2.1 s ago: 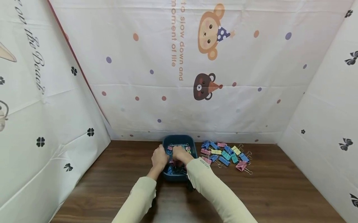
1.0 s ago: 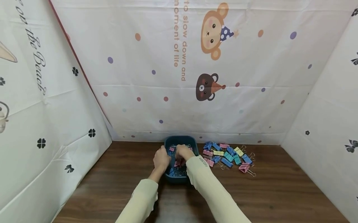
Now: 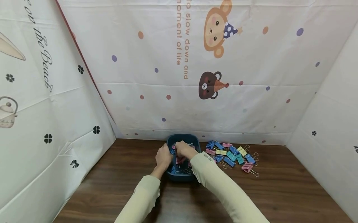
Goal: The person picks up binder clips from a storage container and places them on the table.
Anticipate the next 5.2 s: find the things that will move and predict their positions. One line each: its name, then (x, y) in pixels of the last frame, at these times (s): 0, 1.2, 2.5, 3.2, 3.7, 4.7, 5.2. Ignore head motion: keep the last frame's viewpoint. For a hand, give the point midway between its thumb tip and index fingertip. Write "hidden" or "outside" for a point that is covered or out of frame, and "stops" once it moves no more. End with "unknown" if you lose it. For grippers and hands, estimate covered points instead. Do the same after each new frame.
pink binder clips: (180, 160) (218, 158) (219, 167) stops
right hand: (178, 157) (218, 157) (211, 150) (186, 160) (188, 166) (198, 153) (213, 164)

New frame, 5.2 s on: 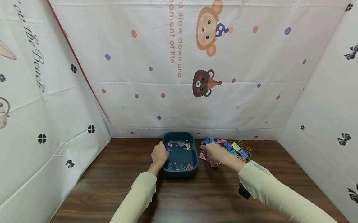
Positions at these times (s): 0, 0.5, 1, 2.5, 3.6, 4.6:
pink binder clip: (190, 167) (190, 167) (190, 167) hidden (188, 156) (216, 157)
right hand: (208, 160) (204, 168) (204, 168) unknown

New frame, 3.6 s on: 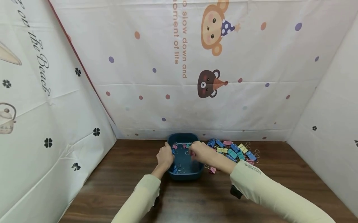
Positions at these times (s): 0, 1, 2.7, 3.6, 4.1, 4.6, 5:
pink binder clip: (194, 159) (223, 160) (233, 171) stops
blue binder clip: (175, 169) (175, 169) (175, 169) (176, 169) (179, 168) (181, 169) (182, 166)
right hand: (193, 159) (226, 166) (225, 157) (176, 173) (181, 175) (183, 175) (184, 172)

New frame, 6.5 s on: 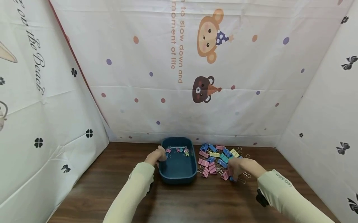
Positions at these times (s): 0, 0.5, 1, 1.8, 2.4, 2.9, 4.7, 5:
small pink binder clip: (168, 151) (168, 151) (168, 151) hidden hidden hidden hidden (253, 168)

